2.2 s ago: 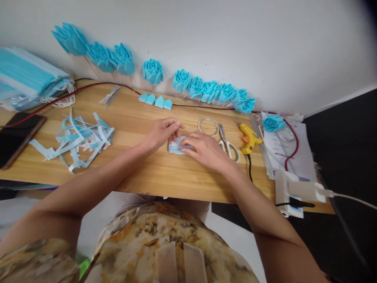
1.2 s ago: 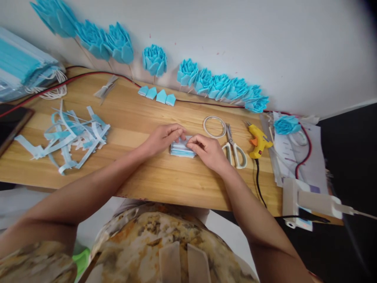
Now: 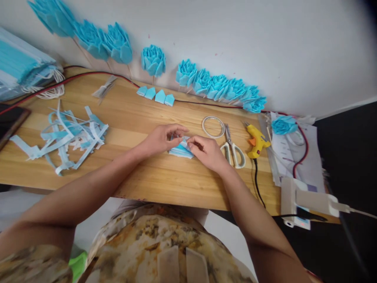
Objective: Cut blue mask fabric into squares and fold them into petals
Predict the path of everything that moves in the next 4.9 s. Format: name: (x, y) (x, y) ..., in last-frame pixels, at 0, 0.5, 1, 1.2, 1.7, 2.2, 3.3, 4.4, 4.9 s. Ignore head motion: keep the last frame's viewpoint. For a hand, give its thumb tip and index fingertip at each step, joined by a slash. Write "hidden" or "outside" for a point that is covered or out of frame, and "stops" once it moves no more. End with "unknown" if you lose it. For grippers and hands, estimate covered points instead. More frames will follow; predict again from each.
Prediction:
blue and white mask fabric square: (183, 144) (182, 143) (184, 139) (186, 141) (196, 136) (192, 137) (181, 128) stops
left hand: (184, 140)/(188, 133) (182, 135)/(186, 127) (179, 125)/(182, 124) (179, 125)/(183, 126) (186, 130)/(186, 121) (190, 135)/(184, 141) (182, 125)/(189, 121) (186, 136)/(186, 119) (184, 136)/(185, 119)
right hand: (189, 146)/(187, 149) (186, 145)/(186, 148) (188, 143)/(191, 146) (191, 139)/(193, 143) (208, 127)/(206, 135) (203, 128)/(201, 137) (189, 138)/(183, 137) (191, 139)/(192, 140) (192, 138)/(194, 139)

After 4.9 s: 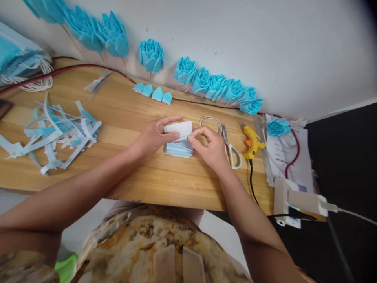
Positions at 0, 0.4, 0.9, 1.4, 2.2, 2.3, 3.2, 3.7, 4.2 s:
blue and white mask fabric square: (178, 130) (179, 130) (179, 130) (185, 130) (186, 127) (187, 127) (187, 127) (183, 126) (182, 128)
left hand: (181, 136)/(183, 118) (185, 133)/(184, 118) (181, 138)/(185, 118) (183, 136)/(181, 107) (183, 130)/(175, 142) stops
right hand: (190, 137)/(192, 139) (189, 138)/(190, 126) (189, 137)/(191, 117) (188, 142)/(187, 118) (187, 139)/(193, 113) (187, 139)/(192, 113) (187, 139)/(190, 116) (197, 136)/(197, 114) (191, 141)/(183, 132)

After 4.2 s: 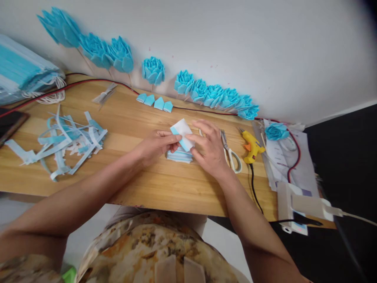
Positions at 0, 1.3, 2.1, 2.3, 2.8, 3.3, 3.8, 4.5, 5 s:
blue and white mask fabric square: (183, 134) (185, 134) (189, 136) (189, 137) (190, 141) (186, 144) (182, 144) (184, 145) (186, 144)
left hand: (185, 137)/(178, 146) (186, 142)/(177, 150) (187, 143)/(181, 148) (186, 144)/(177, 150) (185, 140)/(180, 147) stops
right hand: (191, 146)/(183, 138) (191, 141)/(193, 143) (187, 145)/(187, 129) (187, 145)/(185, 131) (184, 147)/(183, 134) (191, 141)/(190, 140) (190, 145)/(183, 147) (189, 148)/(184, 141) (183, 147)/(185, 151)

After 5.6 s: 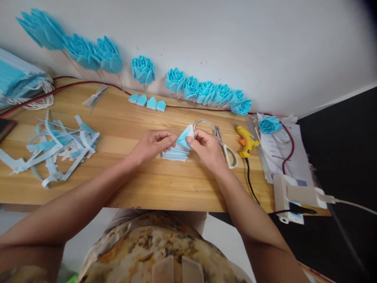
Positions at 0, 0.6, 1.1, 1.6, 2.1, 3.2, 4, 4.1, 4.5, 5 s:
blue and white mask fabric square: (186, 138) (182, 140) (182, 140) (183, 139) (182, 139) (181, 139) (180, 139) (181, 140) (181, 139) (177, 134)
right hand: (186, 139)/(192, 145) (183, 142)/(187, 147) (186, 137)/(190, 149) (183, 140)/(187, 147) (181, 143)/(186, 147) (188, 136)/(185, 138) (184, 142)/(184, 129) (182, 143)/(182, 130) (184, 142)/(183, 128) (182, 144)/(176, 140)

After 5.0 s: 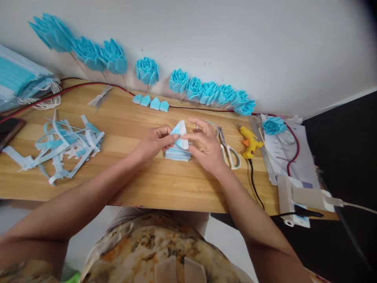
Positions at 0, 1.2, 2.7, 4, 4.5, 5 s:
blue and white mask fabric square: (180, 134) (180, 134) (182, 135) (184, 136) (182, 138) (183, 147)
left hand: (181, 137)/(171, 143) (180, 136)/(170, 144) (183, 140)/(175, 146) (184, 143)/(177, 148) (183, 143)/(176, 147) (185, 150)/(176, 154)
right hand: (185, 144)/(179, 140) (184, 148)/(182, 135) (183, 141)/(180, 133) (187, 138)/(188, 141) (184, 138)/(186, 144) (185, 142)/(183, 142)

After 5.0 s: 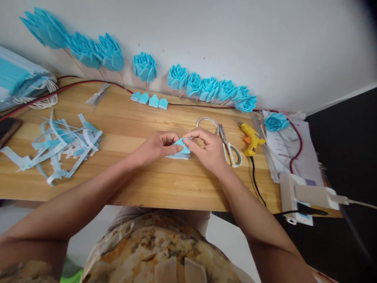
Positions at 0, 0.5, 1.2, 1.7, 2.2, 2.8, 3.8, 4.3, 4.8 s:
blue and white mask fabric square: (182, 145) (179, 142) (180, 141) (183, 143) (180, 142) (180, 141) (181, 139) stops
left hand: (185, 148)/(175, 152) (184, 144)/(173, 148) (182, 141)/(173, 146) (184, 147)/(176, 150) (184, 143)/(173, 148) (184, 141)/(175, 148) (183, 141)/(176, 146) stops

